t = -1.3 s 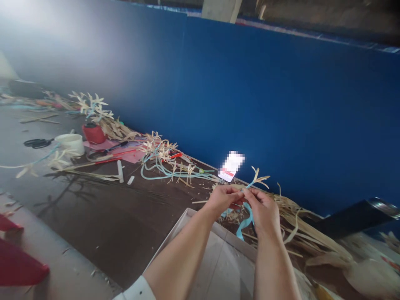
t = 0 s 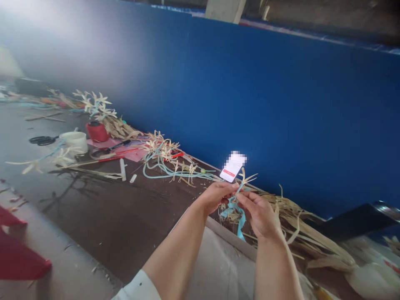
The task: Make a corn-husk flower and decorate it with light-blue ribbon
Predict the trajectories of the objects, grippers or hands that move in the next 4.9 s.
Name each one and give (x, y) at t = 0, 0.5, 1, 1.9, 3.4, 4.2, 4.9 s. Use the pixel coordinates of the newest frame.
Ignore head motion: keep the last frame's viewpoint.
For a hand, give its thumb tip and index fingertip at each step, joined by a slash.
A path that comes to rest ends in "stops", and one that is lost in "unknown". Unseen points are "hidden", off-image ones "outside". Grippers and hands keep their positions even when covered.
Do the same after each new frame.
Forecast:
corn-husk flower on a thin stem: (241, 185) (237, 183) stops
left hand: (238, 184)/(241, 191) (237, 188)/(236, 191) (237, 186)/(233, 188) (233, 186)/(231, 187) (234, 185)/(233, 186) stops
right hand: (240, 194)/(237, 196) (236, 195)/(233, 193) (234, 192)/(233, 194) (232, 191)/(233, 190) (236, 191)/(234, 187) (236, 191)/(235, 189) (237, 191)/(235, 191)

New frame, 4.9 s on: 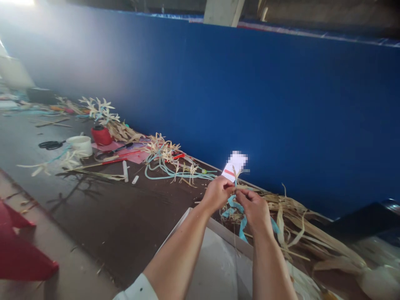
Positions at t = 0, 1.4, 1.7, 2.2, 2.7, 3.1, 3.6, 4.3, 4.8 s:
left hand: (235, 188)/(234, 188) (234, 184)/(234, 185) (233, 180)/(236, 183) (234, 184)/(233, 184) (231, 184)/(230, 187) stops

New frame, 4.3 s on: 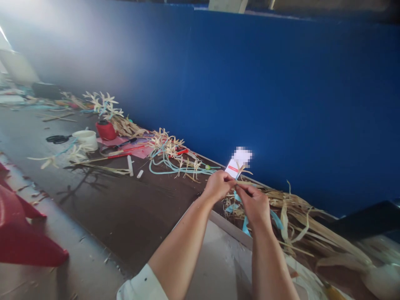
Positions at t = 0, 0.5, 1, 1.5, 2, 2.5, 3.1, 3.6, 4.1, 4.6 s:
corn-husk flower on a thin stem: (238, 177) (238, 177) (242, 176) (239, 175) (239, 176) (240, 176) (238, 175) (238, 176) (240, 176) (231, 171)

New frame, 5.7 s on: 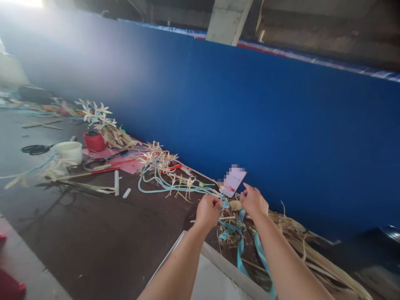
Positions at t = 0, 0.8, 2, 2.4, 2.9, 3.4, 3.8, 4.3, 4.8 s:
corn-husk flower on a thin stem: (222, 194) (227, 198) (225, 199) (229, 201) (237, 210) stops
light-blue ribbon: (238, 229) (235, 235) (232, 235) (237, 244) (237, 252) stops
left hand: (219, 202)/(220, 206) (227, 206)/(225, 211) (225, 205)/(225, 206) (230, 210)/(227, 213) (237, 217)/(233, 220) (238, 218)/(238, 215) (240, 219)/(239, 213) (239, 221)/(238, 214) (237, 218)/(236, 217)
right hand: (244, 192)/(243, 183) (236, 208)/(228, 207) (221, 214)/(220, 216) (237, 217)/(235, 215) (235, 220)/(233, 213) (239, 221)/(236, 217) (239, 222)/(236, 217) (238, 224)/(235, 219) (236, 224)/(233, 220)

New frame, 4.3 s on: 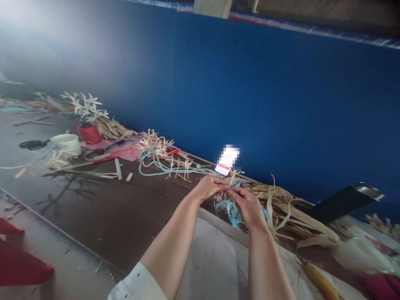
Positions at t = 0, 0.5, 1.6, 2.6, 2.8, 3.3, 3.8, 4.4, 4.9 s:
corn-husk flower on a thin stem: (232, 180) (231, 181) (228, 178) (237, 180) (237, 179) (239, 179) (241, 175) (243, 176) (244, 176)
right hand: (230, 191)/(228, 188) (229, 191)/(227, 190) (228, 188)/(226, 187) (233, 187)/(232, 187) (233, 187)/(233, 186) (236, 187)/(235, 185) (238, 185)/(236, 183) stops

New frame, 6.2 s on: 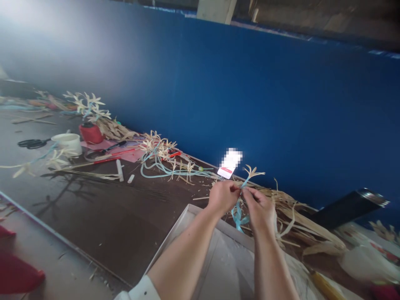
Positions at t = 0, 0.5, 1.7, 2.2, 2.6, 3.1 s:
corn-husk flower on a thin stem: (248, 178) (251, 180) (236, 180) (236, 180) (237, 179) (245, 178)
left hand: (239, 191)/(239, 193) (241, 187)/(242, 188) (238, 185)/(234, 188) (237, 185)/(232, 187) (238, 182)/(233, 185) (245, 190)/(246, 188)
right hand: (244, 188)/(244, 188) (246, 188)/(246, 189) (234, 191)/(234, 192) (234, 190)/(234, 194) (235, 190)/(233, 189) (243, 188)/(241, 186)

